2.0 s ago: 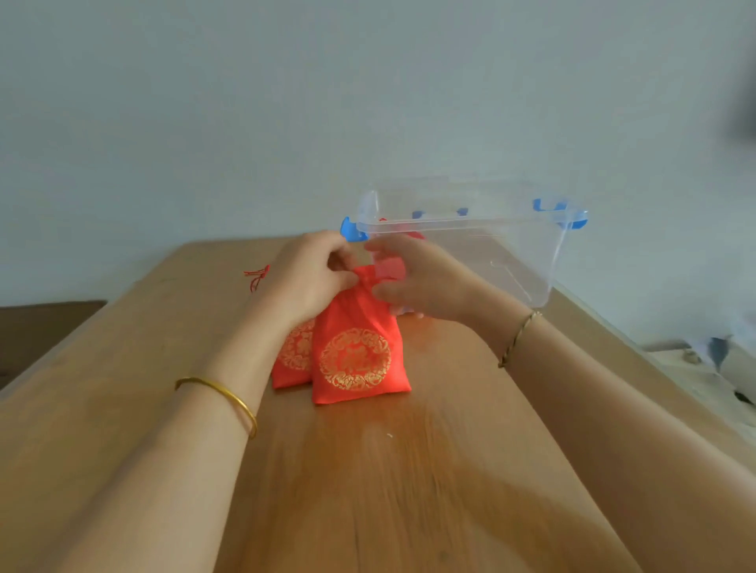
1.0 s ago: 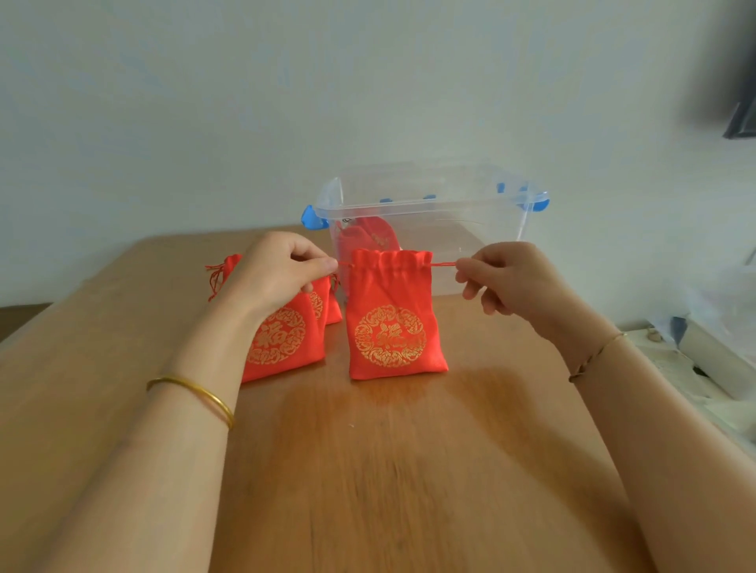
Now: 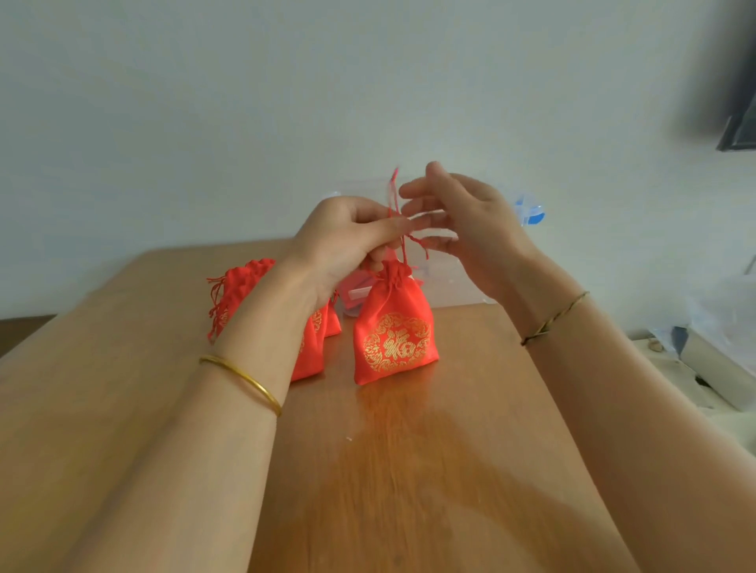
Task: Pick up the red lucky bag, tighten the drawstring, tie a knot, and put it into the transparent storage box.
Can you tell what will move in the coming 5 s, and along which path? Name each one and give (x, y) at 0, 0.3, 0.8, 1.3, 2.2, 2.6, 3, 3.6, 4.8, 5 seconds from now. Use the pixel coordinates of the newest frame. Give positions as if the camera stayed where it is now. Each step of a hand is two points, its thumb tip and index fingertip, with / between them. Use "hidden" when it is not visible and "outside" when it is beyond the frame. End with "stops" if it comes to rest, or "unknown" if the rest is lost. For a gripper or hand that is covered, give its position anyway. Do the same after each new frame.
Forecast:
red drawstring lucky bag with gold emblem: (395, 330) (393, 327) (402, 323) (407, 322) (388, 339) (386, 336) (386, 335) (395, 326) (369, 174) (357, 203)
red drawstring lucky bag with gold emblem: (305, 345) (305, 345) (305, 345) (305, 345) (305, 345) (305, 345) (305, 345) (305, 345) (273, 333) (272, 336)
left hand: (408, 223)/(405, 235) (392, 224)/(394, 223) (405, 237)/(421, 213) (385, 216)/(397, 216) (410, 259)/(408, 265) (389, 250)/(388, 252) (382, 247)/(381, 248) (411, 261)/(409, 255) (277, 267)/(271, 256) (276, 289)/(276, 269)
right hand: (421, 172)/(400, 201) (420, 228)/(424, 249) (417, 242)/(396, 243) (438, 222)/(435, 239) (430, 228)/(412, 256) (392, 276)/(405, 265) (396, 275)/(394, 278) (405, 266)/(415, 271) (385, 164)/(384, 162) (362, 191)/(366, 192)

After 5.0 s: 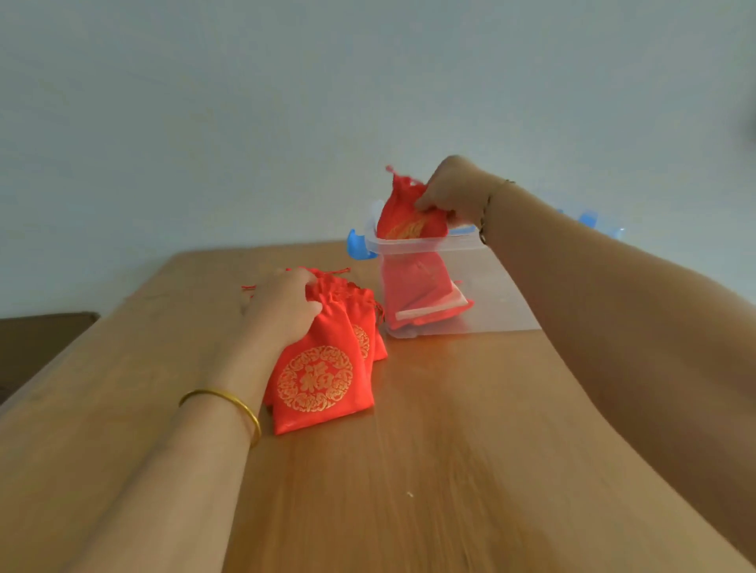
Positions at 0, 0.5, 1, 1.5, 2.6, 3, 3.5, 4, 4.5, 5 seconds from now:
red drawstring lucky bag with gold emblem: (410, 217) (439, 275) stops
red drawstring lucky bag with gold emblem: (319, 364) (327, 358) (450, 376) (466, 385) (503, 410) (520, 430) (515, 404) (505, 413) (504, 417) (498, 380)
left hand: (318, 306)/(317, 283) (334, 274)/(334, 239) (402, 305)/(402, 287) (405, 325)/(414, 320) (478, 279)/(485, 284) (487, 304)/(491, 319) (467, 307)/(473, 301) (454, 305)/(477, 285) (478, 294)/(495, 279) (437, 272)/(457, 288)
right hand: (414, 203)/(418, 205) (422, 198)/(406, 196) (468, 317)/(490, 329) (498, 297)/(493, 315) (534, 253)/(511, 274) (509, 274)/(492, 288) (478, 303)/(473, 323) (470, 333)/(461, 316) (475, 307)/(467, 319) (518, 304)/(511, 311)

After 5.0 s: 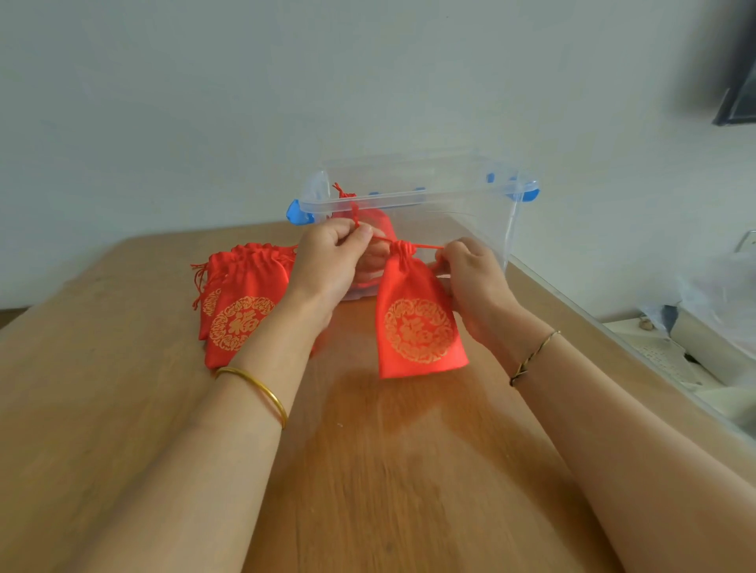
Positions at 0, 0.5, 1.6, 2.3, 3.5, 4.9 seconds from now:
red drawstring lucky bag with gold emblem: (417, 318) (385, 335) (432, 353) (412, 346) (384, 329) (361, 164)
left hand: (364, 226)/(383, 239) (379, 231)/(386, 249) (397, 262)/(394, 267) (386, 262)/(385, 265) (403, 263)/(404, 257) (258, 244)/(267, 241)
right hand: (445, 257)/(437, 262) (442, 271)/(433, 277) (396, 278)/(401, 266) (386, 278)/(387, 268) (404, 263)/(407, 270) (369, 158)/(375, 153)

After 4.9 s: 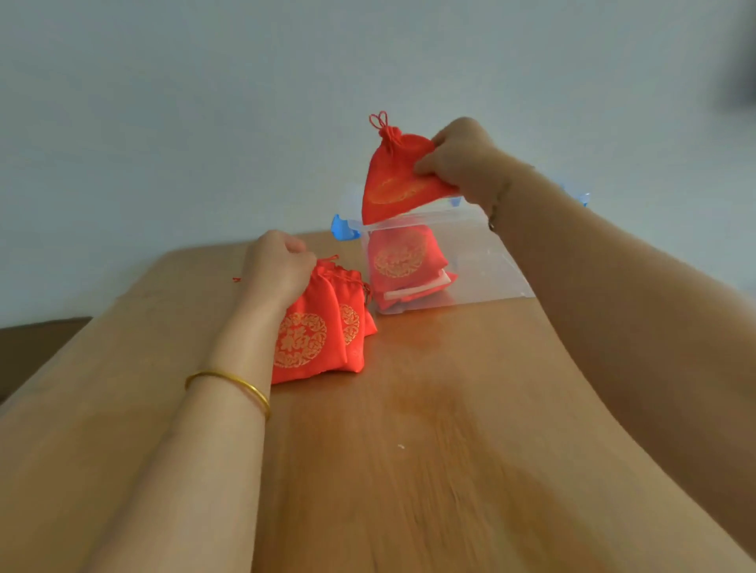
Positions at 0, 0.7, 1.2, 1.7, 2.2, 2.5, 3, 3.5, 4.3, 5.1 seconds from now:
red drawstring lucky bag with gold emblem: (402, 177) (398, 234) (414, 236) stops
red drawstring lucky bag with gold emblem: (304, 330) (300, 326) (372, 306) (468, 333) (445, 352) (441, 357) (448, 346) (459, 360) (471, 352) (484, 366)
left hand: (307, 261)/(315, 258) (306, 270)/(308, 262) (360, 251)/(361, 241) (407, 292)/(414, 289) (386, 287)/(388, 292) (372, 278)/(371, 292) (342, 227)/(340, 249) (448, 248)/(445, 260) (434, 258)/(444, 249) (442, 246)/(456, 226)
right hand: (414, 173)/(419, 167) (380, 224)/(379, 241) (387, 215)/(387, 232) (472, 286)/(470, 291) (489, 294)/(481, 300) (489, 295)/(497, 313) (512, 253)/(512, 273) (441, 188)/(437, 219) (467, 250)/(460, 267) (439, 265)/(423, 274)

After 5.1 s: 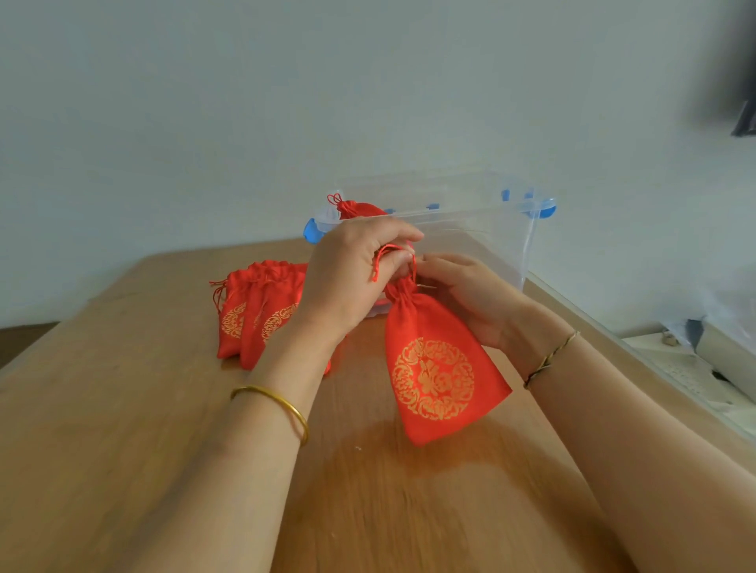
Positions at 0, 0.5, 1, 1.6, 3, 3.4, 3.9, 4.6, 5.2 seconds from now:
red drawstring lucky bag with gold emblem: (438, 366) (455, 332) (399, 347) (438, 376) (422, 365) (402, 359) (387, 345) (417, 293) (442, 236)
left hand: (405, 248)/(419, 228) (378, 246)/(369, 272) (352, 213)/(362, 253) (401, 288)/(399, 302) (359, 257)/(364, 246) (406, 277)/(410, 270) (373, 262)/(375, 267) (351, 220)/(361, 228) (298, 268)/(297, 264)
right hand: (405, 267)/(388, 276) (432, 252)/(435, 261) (443, 286)/(439, 286) (433, 266)/(430, 253) (403, 282)/(404, 291) (405, 275)/(409, 285) (416, 277)/(421, 282) (413, 269)/(422, 272) (453, 215)/(469, 221)

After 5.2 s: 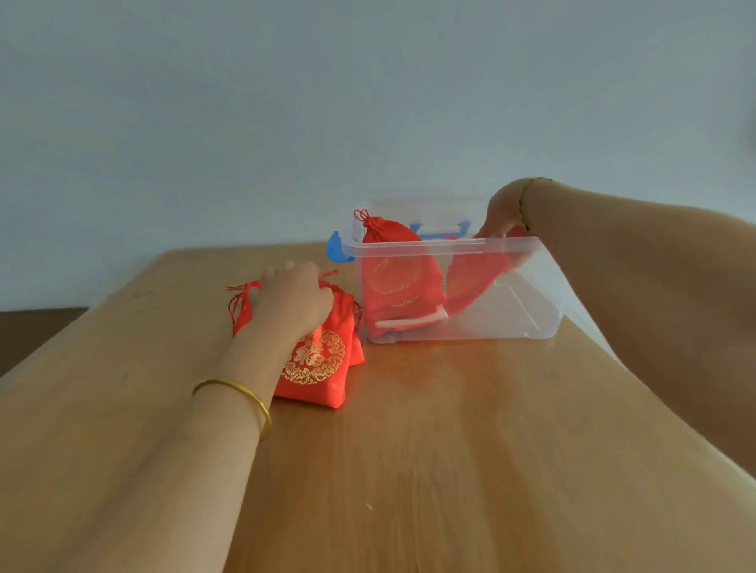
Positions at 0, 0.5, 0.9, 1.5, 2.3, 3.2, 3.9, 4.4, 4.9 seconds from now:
red drawstring lucky bag with gold emblem: (478, 272) (501, 356) stops
red drawstring lucky bag with gold emblem: (314, 352) (316, 355) (351, 384) (443, 356) (444, 353) (435, 355) (438, 357) (438, 351) (436, 347)
left hand: (317, 286)/(316, 279) (312, 296)/(317, 295) (372, 300)/(370, 303) (410, 302)/(415, 298) (370, 286)/(371, 290) (369, 255)/(370, 269) (381, 262)/(382, 272) (376, 257)/(376, 271) (368, 260)/(370, 273)
right hand: (487, 240)/(504, 247) (445, 219)/(435, 229) (382, 333)/(392, 325) (466, 297)/(459, 271) (509, 296)/(505, 300) (489, 313)/(491, 300) (478, 314)/(461, 299) (473, 325)/(471, 325) (513, 296)/(508, 305)

